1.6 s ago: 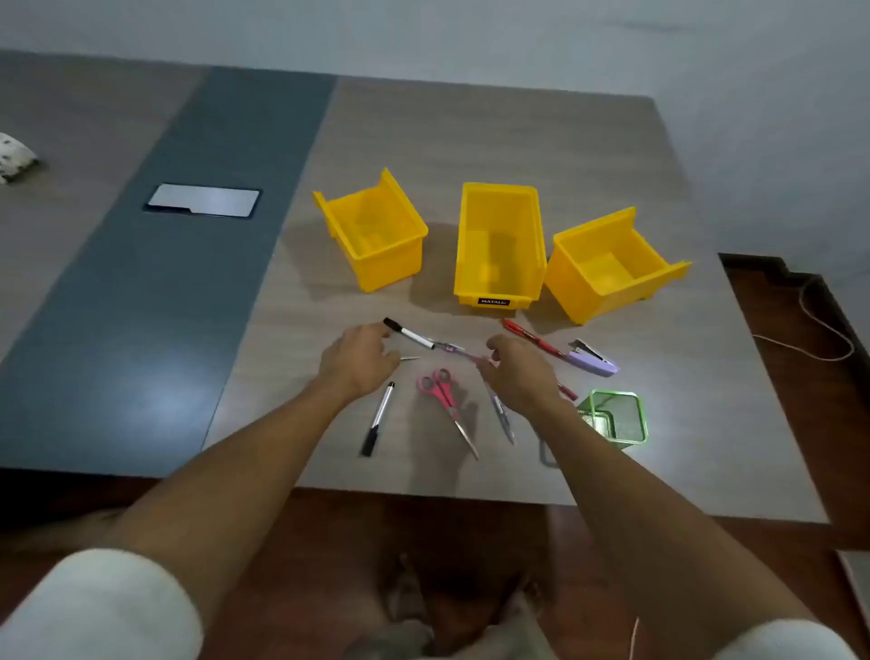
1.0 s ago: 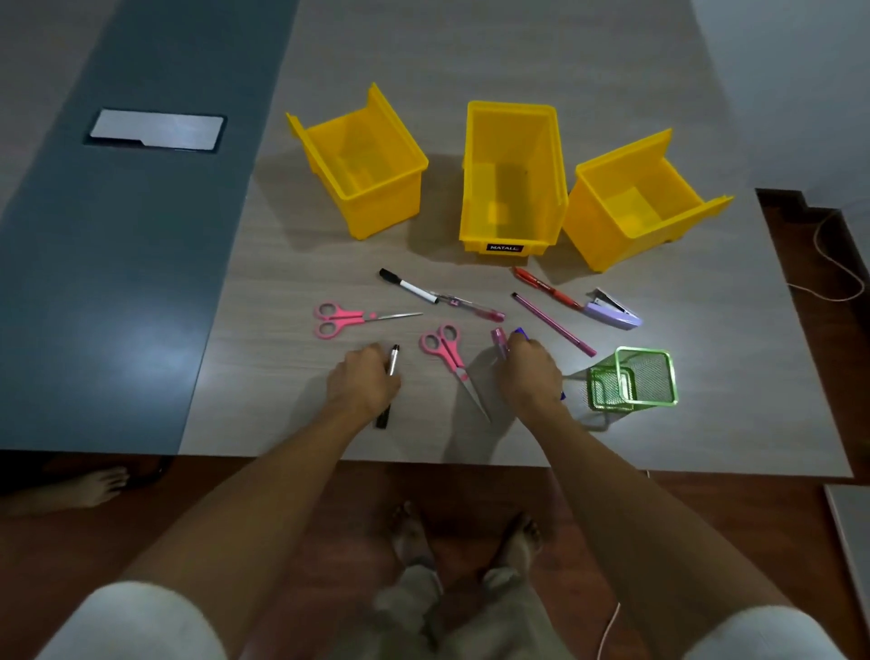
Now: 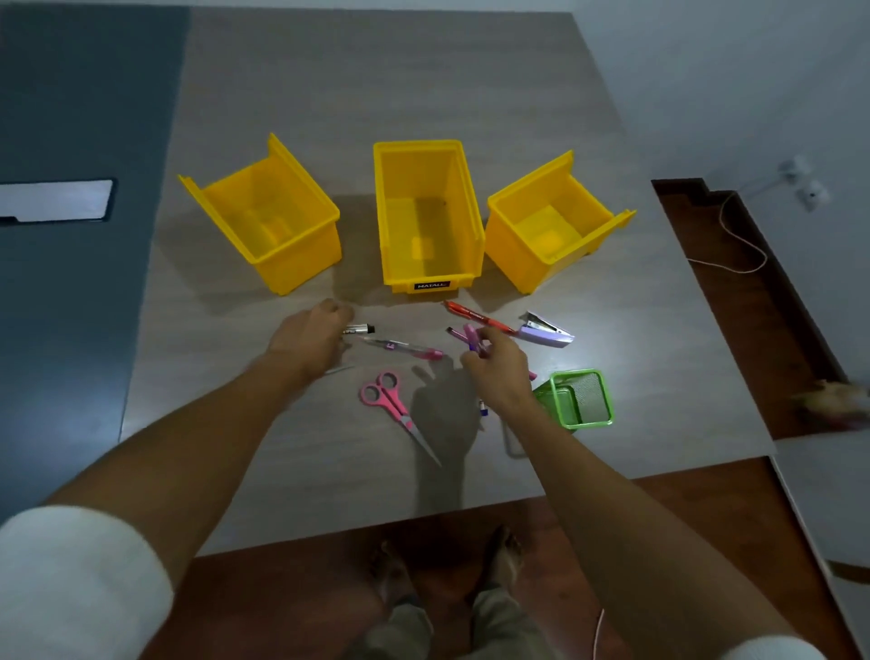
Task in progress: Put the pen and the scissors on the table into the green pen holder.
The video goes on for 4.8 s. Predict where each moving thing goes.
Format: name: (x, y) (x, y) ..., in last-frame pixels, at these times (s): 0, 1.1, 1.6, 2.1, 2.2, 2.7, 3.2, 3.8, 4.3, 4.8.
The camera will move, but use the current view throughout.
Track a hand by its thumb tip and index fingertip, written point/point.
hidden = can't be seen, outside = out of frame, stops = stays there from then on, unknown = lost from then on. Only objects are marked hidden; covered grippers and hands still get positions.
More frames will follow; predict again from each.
white marker with black cap: (356, 328) (612, 410) (602, 416) (602, 416) (602, 416) hidden hidden hidden hidden hidden
white marker with black cap: (352, 332) (584, 377) (592, 332) (577, 407) (577, 407) hidden hidden hidden hidden hidden
clear pen with pink cap: (473, 340) (611, 359) (629, 336) (578, 381) stops
pen with blue cap: (481, 374) (591, 384) (565, 383) stops
clear pen with pink cap: (405, 348) (405, 348) (405, 348) (405, 348) (405, 348) (415, 350) (420, 356) (475, 336) (493, 330) (541, 321)
red pen: (480, 317) (480, 317) (480, 317) (480, 317) (480, 317) (480, 317) (480, 317) (494, 320) (503, 315) (580, 367)
thin pink pen: (468, 340) (468, 340) (468, 340) (468, 340) (468, 340) (468, 340) (466, 340) (535, 304) (562, 296) (641, 314)
lavender stapler: (545, 331) (545, 331) (545, 331) (545, 331) (545, 331) (545, 331) (545, 331) (534, 323) (560, 318) (614, 350)
left hand: (344, 345)/(345, 318) (590, 379)/(588, 398) (595, 321)/(587, 323) (560, 371)/(551, 371) (533, 373)/(533, 387) (418, 344)/(412, 327) (407, 349)/(416, 347) (469, 331)/(481, 306) (501, 328)/(501, 307) (591, 332)/(571, 334)
right hand: (469, 355)/(468, 341) (614, 370)/(604, 352) (654, 328)/(645, 330) (610, 367)/(598, 346) (617, 350)/(601, 340) (507, 319)/(504, 323) (481, 339)/(478, 337) (526, 327)/(540, 305) (548, 314)/(555, 299) (634, 330)/(643, 330)

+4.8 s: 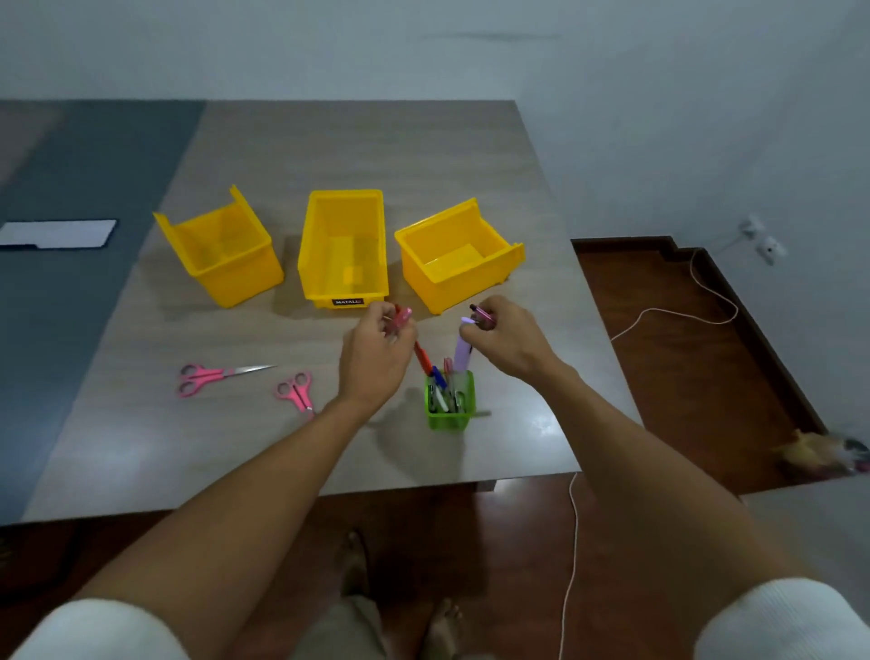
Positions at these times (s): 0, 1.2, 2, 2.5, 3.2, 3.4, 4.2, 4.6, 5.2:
pink scissors: (215, 376) (215, 376) (215, 376) (218, 375) (236, 363) (259, 367) (338, 310) (417, 329) (438, 367)
pink scissors: (302, 399) (302, 399) (302, 399) (302, 399) (303, 392) (310, 382) (379, 324) (470, 340) (464, 365)
clear pen with pink cap: (400, 320) (437, 340) (446, 362) (451, 373) (451, 373) (451, 373) hidden hidden hidden
red pen: (421, 355) (444, 386) (444, 386) (444, 386) (444, 386) (444, 386) hidden hidden hidden
thin pink pen: (483, 316) (478, 355) (469, 369) (464, 376) (464, 376) (464, 376) hidden hidden hidden
lavender stapler: (465, 347) (444, 405) stops
left hand: (410, 319)/(403, 323) (444, 338)/(445, 335) (322, 381)/(326, 376) (212, 377)/(219, 373) (233, 380)/(235, 383) (220, 386)/(231, 377) (333, 317)/(333, 322) (423, 330)/(418, 329) (434, 364)/(435, 370)
right hand: (464, 325)/(478, 327) (485, 319)/(485, 315) (401, 328)/(393, 336) (298, 381)/(293, 381) (291, 392)/(309, 383) (295, 381)/(311, 382) (380, 308)/(383, 317) (482, 320)/(484, 322) (481, 355)/(479, 357)

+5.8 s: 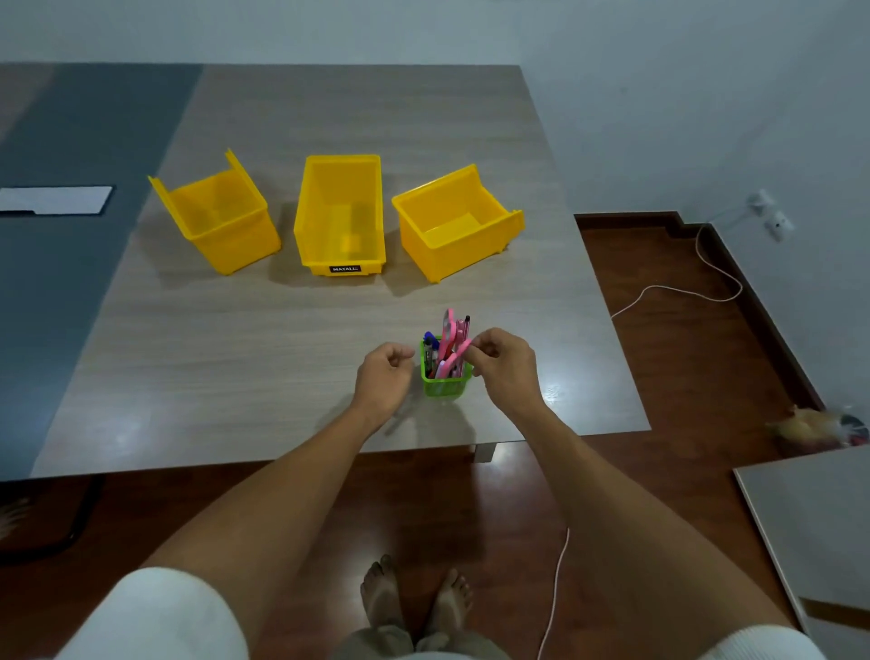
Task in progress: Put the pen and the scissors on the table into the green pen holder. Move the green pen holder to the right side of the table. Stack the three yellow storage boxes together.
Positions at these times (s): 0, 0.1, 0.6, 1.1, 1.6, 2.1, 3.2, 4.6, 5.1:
yellow storage box: (454, 223) (454, 223) (454, 223) (454, 223) (454, 223) (454, 223) (454, 223) (470, 267) (395, 327)
green mesh pen holder: (444, 373) (444, 373) (446, 371) (468, 333) (544, 253) (559, 199) (543, 194) stops
pink scissors: (447, 340) (447, 340) (447, 338) (472, 299) (553, 216) (566, 162) hidden hidden hidden
pink scissors: (453, 358) (450, 357) (453, 357) (477, 319) (546, 242) (554, 192) hidden hidden hidden
left hand: (407, 364)/(413, 357) (411, 369)/(417, 363) (436, 391)/(423, 342) (458, 346)/(460, 298) (545, 256)/(546, 227) (556, 199)/(559, 183) (504, 161)/(502, 164) (413, 217)/(420, 216) (341, 254)/(332, 239)
right hand: (465, 348)/(468, 355) (466, 348)/(455, 348) (458, 386)/(453, 354) (483, 346)/(478, 315) (559, 260)/(551, 236) (577, 204)/(567, 184) (569, 166)/(569, 171) (489, 187)/(493, 199) (420, 283)/(425, 289)

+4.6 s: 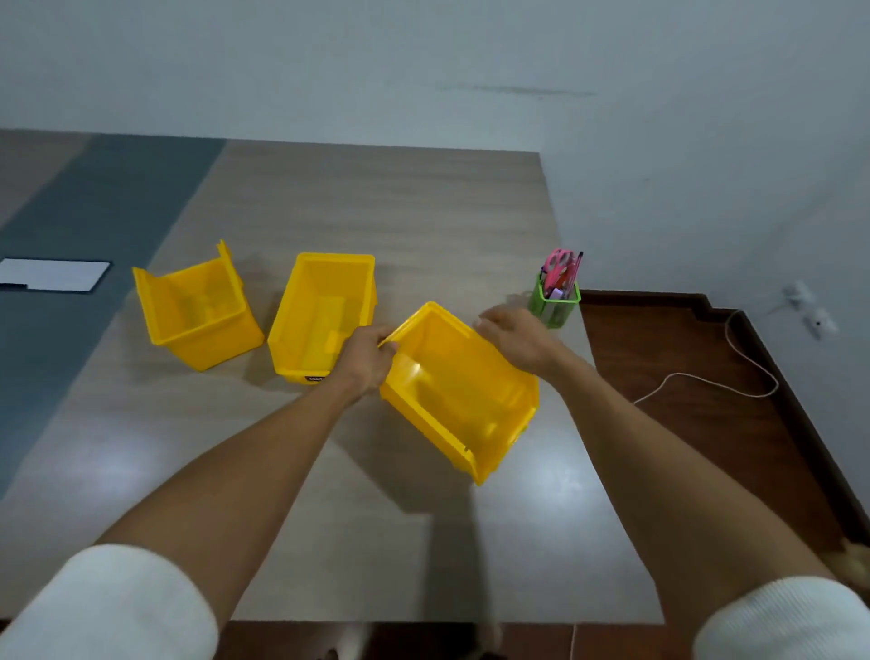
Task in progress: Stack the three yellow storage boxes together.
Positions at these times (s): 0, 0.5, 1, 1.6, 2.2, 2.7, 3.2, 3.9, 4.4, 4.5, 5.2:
yellow storage box: (459, 389) (373, 450) (331, 458) (338, 472) stops
yellow storage box: (324, 316) (324, 316) (324, 316) (324, 316) (325, 314) (329, 290) (290, 278) (247, 444) (260, 437) (257, 442) (253, 438)
left hand: (394, 343)/(403, 339) (302, 390)/(299, 365) (231, 452)/(249, 434) (232, 414)/(253, 410) (266, 330)/(275, 335) (276, 304)/(282, 306) (215, 295)/(225, 297) (140, 475)/(167, 469) (169, 475)/(188, 472) (164, 480)/(171, 484) (154, 461)/(184, 454)
right hand: (479, 321)/(486, 328) (388, 430)/(397, 433) (334, 444)/(346, 450) (336, 414)/(350, 419) (352, 331)/(363, 334) (359, 303)/(360, 308) (328, 296)/(328, 308) (284, 482)/(293, 478) (302, 485)/(301, 481) (302, 488)/(307, 483) (303, 470)/(304, 475)

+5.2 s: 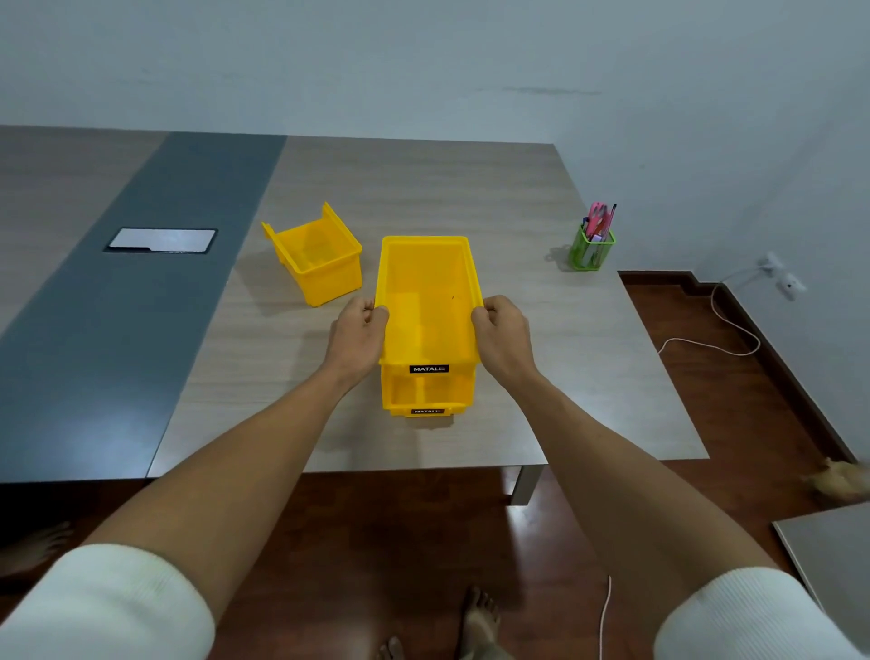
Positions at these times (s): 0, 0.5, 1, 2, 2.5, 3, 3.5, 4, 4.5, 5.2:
yellow storage box: (427, 392) (427, 392) (427, 392) (428, 376) (435, 328) (433, 318) stops
yellow storage box: (428, 305) (428, 306) (429, 307) (430, 287) (437, 237) (437, 250) stops
yellow storage box: (317, 257) (317, 257) (317, 257) (317, 257) (317, 257) (317, 257) (321, 253) (326, 258) (313, 299) (308, 292)
left hand: (385, 304)/(388, 312) (386, 311)/(383, 323) (391, 329)/(400, 329) (392, 331)/(393, 324) (407, 275)/(408, 272) (384, 242)/(386, 254) (294, 245)/(295, 239) (286, 255)/(289, 255) (267, 247)/(267, 230) (252, 264)/(262, 271)
right hand: (483, 308)/(477, 318) (483, 314)/(476, 317) (476, 332)/(467, 337) (468, 335)/(462, 330) (473, 275)/(469, 273) (501, 223)/(503, 217) (354, 188)/(360, 180) (313, 257)/(338, 254) (337, 269)/(338, 256) (318, 268)/(316, 282)

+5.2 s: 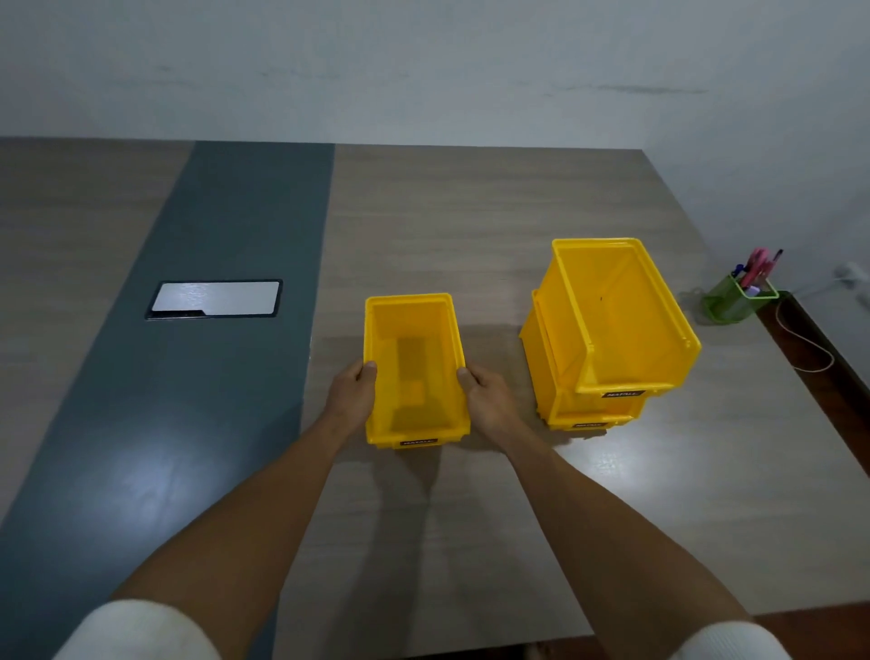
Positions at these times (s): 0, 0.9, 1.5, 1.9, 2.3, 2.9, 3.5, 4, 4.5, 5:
yellow storage box: (415, 370) (630, 224) (655, 261) (647, 267) (658, 266) (666, 266) (660, 262) (643, 244) stops
left hand: (372, 361)/(386, 371) (605, 219)/(650, 226) (639, 255)/(678, 274) (626, 259)/(663, 276) (639, 265)/(645, 264) (653, 303)/(671, 300) (651, 330)/(634, 326) (629, 312)/(611, 309) (625, 308)/(607, 307) (635, 364)/(559, 344)
right hand: (463, 367)/(453, 379) (782, 208)/(708, 211) (780, 250)/(716, 252) (762, 254)/(712, 253) (780, 269)/(733, 265) (770, 281)/(730, 281) (739, 323)/(699, 309) (710, 307)/(667, 301) (706, 303)/(664, 295) (692, 355)/(690, 332)

